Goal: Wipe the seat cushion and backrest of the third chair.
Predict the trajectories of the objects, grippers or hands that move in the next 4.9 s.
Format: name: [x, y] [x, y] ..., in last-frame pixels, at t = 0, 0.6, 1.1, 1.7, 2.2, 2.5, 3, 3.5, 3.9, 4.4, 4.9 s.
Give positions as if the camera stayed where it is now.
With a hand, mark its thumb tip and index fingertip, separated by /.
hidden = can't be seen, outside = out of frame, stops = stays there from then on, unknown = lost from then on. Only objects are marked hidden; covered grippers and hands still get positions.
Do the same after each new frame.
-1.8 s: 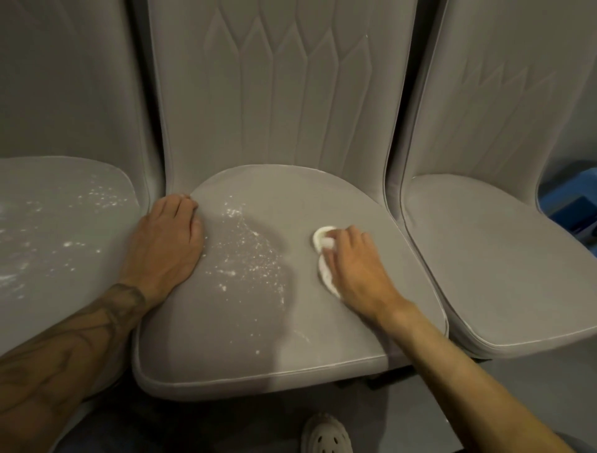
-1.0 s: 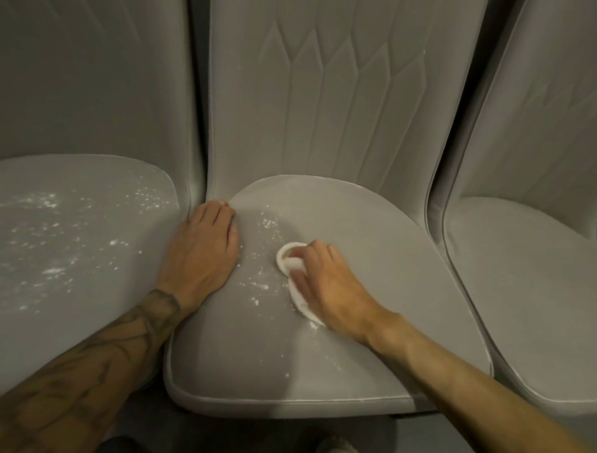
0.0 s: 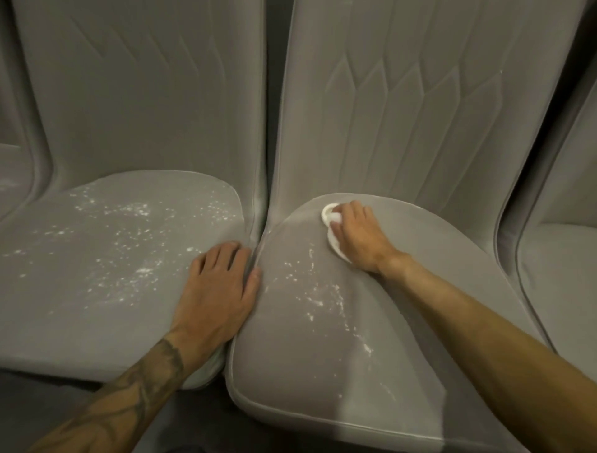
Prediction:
white cleaning cloth: [334, 229] [301, 223] [280, 259] [311, 265] [360, 262] [363, 282] [369, 298] [381, 315] [394, 345] [444, 361] [383, 359]
right hand: [337, 224]/[339, 216] [300, 219]/[302, 213] [281, 250]/[283, 244] [314, 261]/[316, 254] [360, 255]/[364, 247] [366, 279]/[369, 275] [372, 291]/[371, 287] [388, 305]/[386, 303] [404, 336]/[403, 329] [461, 357]/[465, 356] [390, 352]/[388, 346]

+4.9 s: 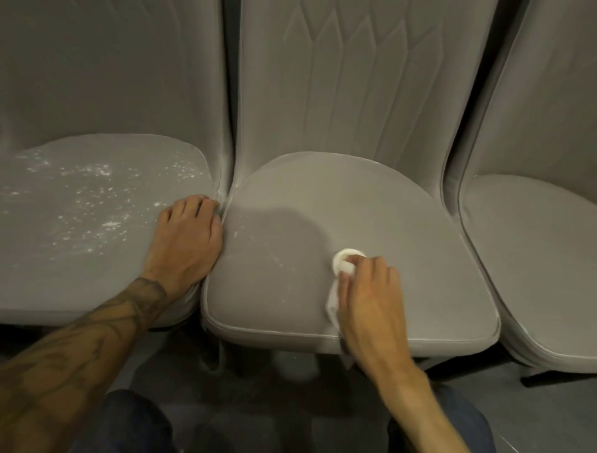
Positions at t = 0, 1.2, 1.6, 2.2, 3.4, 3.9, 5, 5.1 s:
white cleaning cloth: [343, 283] [240, 199] [232, 209] [229, 250] [215, 265] [210, 277] [233, 324] [240, 327]
left hand: [215, 219]/[210, 212] [208, 218]/[210, 213] [207, 221]/[212, 211] [213, 220]/[215, 217] [184, 261]/[187, 245] [188, 265]/[189, 246] [180, 261]/[188, 246] [180, 260]/[186, 246]
right hand: [348, 275]/[348, 272] [238, 190]/[240, 185] [231, 200]/[235, 197] [225, 236]/[230, 230] [223, 255]/[228, 245] [218, 272]/[219, 267] [237, 346]/[235, 324] [245, 344]/[241, 324]

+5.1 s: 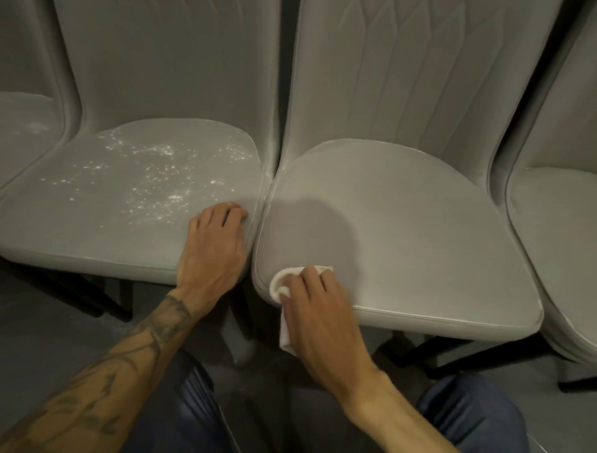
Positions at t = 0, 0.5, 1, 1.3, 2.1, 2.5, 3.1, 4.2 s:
white cleaning cloth: [287, 293] [346, 302] [393, 308] [350, 299] [466, 313] [536, 316] [396, 285] [431, 206]
left hand: [235, 231]/[239, 220] [237, 230]/[239, 216] [241, 226]/[240, 218] [281, 237]/[271, 230] [280, 236]/[273, 230] [280, 236]/[273, 230] [270, 234]/[271, 229] [298, 209]/[287, 215]
right hand: [291, 308]/[288, 291] [350, 305]/[343, 303] [397, 306]/[388, 305] [342, 319]/[352, 300] [470, 308]/[463, 316] [553, 313]/[544, 325] [410, 278]/[405, 285] [450, 190]/[452, 193]

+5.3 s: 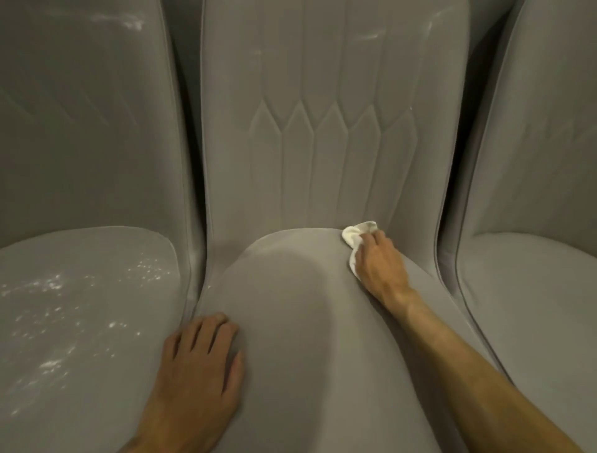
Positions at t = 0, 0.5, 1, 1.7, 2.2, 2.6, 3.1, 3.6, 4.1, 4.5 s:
white cleaning cloth: [357, 241] [353, 236] [288, 233] [276, 238] [221, 280] [206, 298] [242, 266] [362, 274] [380, 328] [262, 298]
left hand: [235, 355]/[231, 337] [238, 355]/[235, 335] [237, 355]/[235, 338] [238, 357]/[235, 338] [208, 356]/[206, 337] [184, 362]/[179, 347] [180, 364]/[178, 351] [177, 365]/[173, 351] [180, 362]/[171, 352] [213, 281]/[207, 263]
right hand: [361, 251]/[355, 237] [354, 249]/[350, 238] [286, 250]/[288, 236] [284, 245]/[284, 235] [229, 296]/[219, 289] [219, 318]/[211, 312] [252, 278]/[246, 271] [372, 286]/[366, 277] [390, 350]/[379, 328] [276, 308]/[261, 287]

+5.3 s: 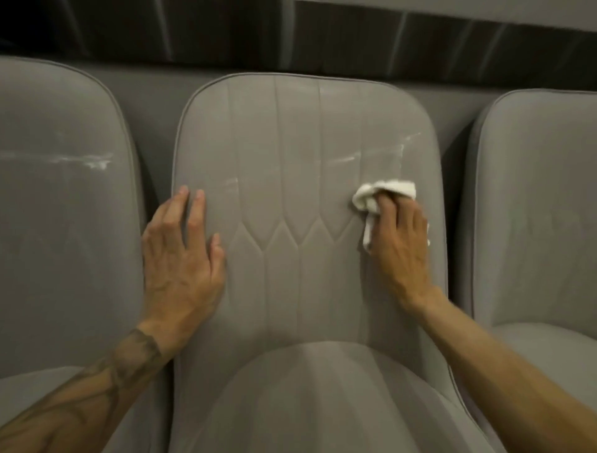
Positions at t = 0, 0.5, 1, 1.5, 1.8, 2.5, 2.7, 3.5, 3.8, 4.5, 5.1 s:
white cleaning cloth: [375, 203] [400, 111] [402, 125] [399, 155] [403, 123] [395, 124] [394, 150] [395, 142] [391, 126] [381, 226] [375, 333]
right hand: [377, 214]/[382, 193] [398, 119]/[402, 102] [401, 134]/[406, 120] [396, 166]/[403, 148] [405, 128]/[408, 115] [400, 119]/[411, 115] [399, 148]/[408, 145] [398, 140]/[408, 136] [396, 128]/[404, 118] [381, 234]/[382, 219] [386, 361]/[370, 333]

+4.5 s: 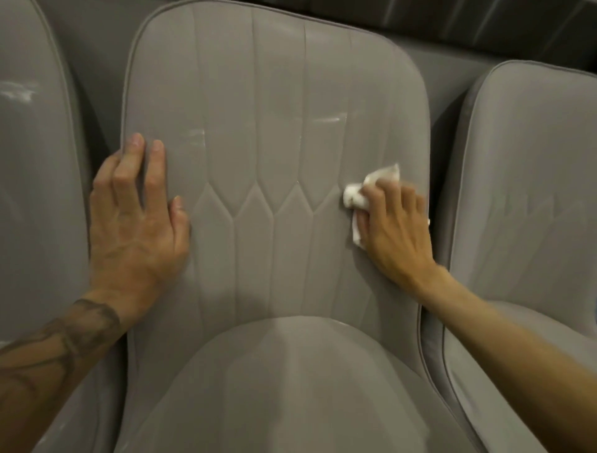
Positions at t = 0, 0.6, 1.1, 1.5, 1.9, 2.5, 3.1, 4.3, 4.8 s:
white cleaning cloth: [364, 197] [349, 309] [353, 194] [336, 147] [322, 155] [319, 117] [331, 81] [305, 256] [289, 265]
right hand: [363, 206]/[365, 190] [358, 336]/[344, 308] [350, 207]/[348, 187] [333, 152]/[338, 138] [320, 162]/[325, 150] [315, 125]/[325, 108] [333, 89]/[343, 75] [306, 266]/[299, 252] [295, 277]/[281, 263]

